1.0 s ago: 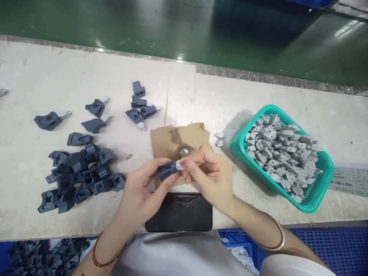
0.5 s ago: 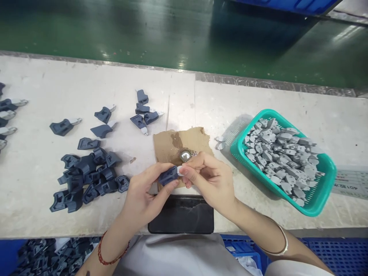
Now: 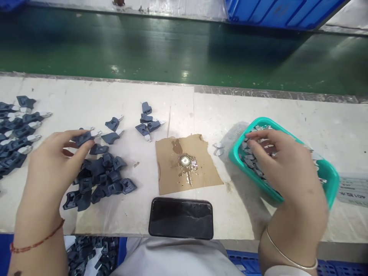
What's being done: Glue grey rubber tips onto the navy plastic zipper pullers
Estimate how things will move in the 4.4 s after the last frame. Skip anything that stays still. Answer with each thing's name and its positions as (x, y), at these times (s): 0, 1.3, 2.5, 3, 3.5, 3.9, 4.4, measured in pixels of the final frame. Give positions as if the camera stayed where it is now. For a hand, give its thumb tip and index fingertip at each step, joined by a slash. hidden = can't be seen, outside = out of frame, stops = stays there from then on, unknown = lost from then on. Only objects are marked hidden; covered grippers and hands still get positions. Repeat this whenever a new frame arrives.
navy plastic zipper puller: hidden (132, 179) (171, 174) (171, 175) (172, 175) (171, 175) (170, 182)
grey rubber tip: hidden (241, 148) (195, 161) (182, 171) (183, 171) (182, 171) (182, 181)
left hand: (92, 141)/(87, 134) (144, 182)/(147, 170) (175, 178)/(179, 176) (175, 179)/(179, 175) (175, 179)/(179, 175) (175, 177)/(180, 177) (174, 185)/(180, 185)
right hand: (250, 141)/(244, 140) (244, 147)/(232, 140) (191, 158)/(193, 158) (179, 168)/(181, 168) (181, 170)/(181, 170) (180, 170)/(184, 174) (181, 181)/(188, 193)

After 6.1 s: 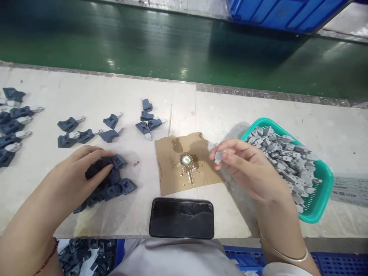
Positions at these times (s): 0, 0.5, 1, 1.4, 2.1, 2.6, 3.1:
navy plastic zipper puller: (103, 164) (145, 170) (168, 175) (172, 174) (171, 174) (171, 177) (172, 179)
grey rubber tip: (219, 156) (199, 156) (189, 163) (194, 162) (199, 158) (183, 175) (181, 180)
left hand: (112, 162)/(115, 157) (143, 174)/(140, 164) (172, 182)/(171, 169) (177, 175)/(175, 168) (176, 173)/(176, 171) (175, 175)/(183, 177) (176, 175)/(184, 183)
right hand: (218, 153)/(216, 153) (195, 157)/(192, 151) (191, 164)/(182, 164) (197, 162)/(190, 162) (198, 160)/(199, 154) (185, 174)/(179, 172) (185, 176)/(175, 179)

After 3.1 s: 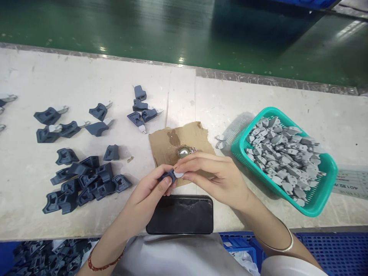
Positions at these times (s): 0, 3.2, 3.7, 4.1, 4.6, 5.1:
navy plastic zipper puller: (168, 176) (17, 166) stops
grey rubber tip: (179, 174) (39, 160) stops
navy plastic zipper puller: hidden hidden hidden hidden (162, 181) (163, 171)
grey rubber tip: hidden hidden hidden hidden (239, 147) (195, 150)
right hand: (183, 173)/(172, 177) (259, 131)/(254, 127) (259, 135)/(247, 129) (258, 134)/(251, 132) (237, 149)/(239, 145) (191, 154)/(191, 150)

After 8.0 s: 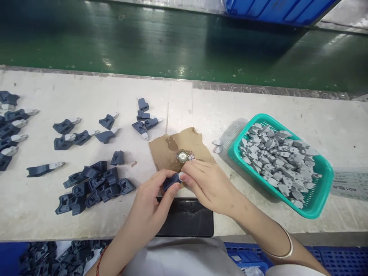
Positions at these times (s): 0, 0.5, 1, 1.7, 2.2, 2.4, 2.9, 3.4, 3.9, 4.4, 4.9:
navy plastic zipper puller: (171, 182) (155, 183) (45, 154) (51, 146) stops
grey rubber tip: (181, 176) (170, 180) (61, 152) (67, 152) stops
navy plastic zipper puller: hidden hidden hidden hidden (114, 191) (113, 188) (116, 189) (108, 191) (137, 183) (162, 178) (169, 175)
grey rubber tip: hidden hidden hidden hidden (257, 135) (255, 137) (217, 147) (192, 156) (182, 157) hidden hidden
left hand: (177, 182)/(180, 182) (162, 182)/(166, 185) (78, 150)/(62, 158) (104, 182)/(111, 171) (110, 191)/(115, 178) (112, 189)/(116, 182) (113, 193)/(115, 185) (105, 193)/(110, 187) (133, 179)/(146, 174) (173, 181)/(175, 171) (176, 179)/(177, 174)
right hand: (181, 175)/(188, 187) (188, 173)/(183, 184) (249, 142)/(245, 147) (241, 145)/(241, 147) (255, 133)/(249, 135) (254, 133)/(242, 132) (220, 144)/(217, 144) (195, 150)/(196, 157) (185, 153)/(188, 160) (183, 155)/(186, 163) (185, 154)/(191, 164)

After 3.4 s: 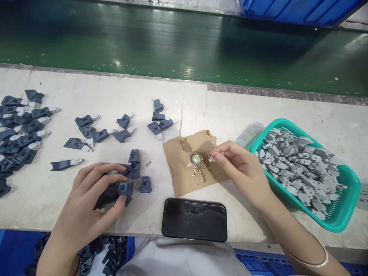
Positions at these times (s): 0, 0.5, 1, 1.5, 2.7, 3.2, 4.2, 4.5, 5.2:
navy plastic zipper puller: (125, 189) (156, 182) (181, 179) (185, 176) (185, 176) (186, 183) (85, 155) (59, 148) (45, 156)
grey rubber tip: (212, 159) (201, 159) hidden hidden (193, 171) (197, 179) (90, 152) (68, 146) (53, 148)
left hand: (122, 190)/(127, 184) (152, 179)/(164, 174) (190, 182)/(192, 173) (191, 181)/(192, 176) (190, 178)/(194, 176) (192, 182)/(194, 185) (80, 154)/(83, 162) (79, 141)/(75, 150) (138, 163)/(134, 151)
right hand: (212, 153)/(212, 159) (201, 155)/(203, 162) (198, 157)/(201, 165) (201, 156)/(206, 166) (189, 167)/(194, 176) (194, 172)/(197, 181) (276, 147)/(269, 151) (260, 151)/(253, 149) (261, 154)/(261, 156)

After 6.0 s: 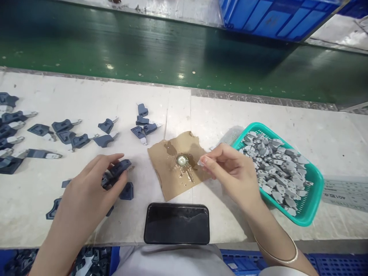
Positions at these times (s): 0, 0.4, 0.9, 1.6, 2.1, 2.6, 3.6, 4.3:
navy plastic zipper puller: (120, 168) (168, 184) (168, 183) (167, 184) (168, 185) (170, 182) (162, 179) (137, 184)
grey rubber tip: (202, 162) (181, 162) (187, 163) (177, 177) (176, 179) (181, 175) (172, 184) (144, 190)
left hand: (127, 172)/(125, 161) (173, 186)/(171, 182) (174, 185)/(173, 182) (170, 184)/(169, 185) (171, 184)/(171, 184) (176, 185)/(178, 176) (167, 183)/(170, 166) (152, 188)/(150, 189)
right hand: (201, 157)/(206, 167) (183, 161)/(188, 171) (186, 157)/(194, 167) (174, 169)/(187, 183) (173, 170)/(187, 186) (176, 164)/(190, 180) (171, 188)/(172, 192) (220, 163)/(212, 166)

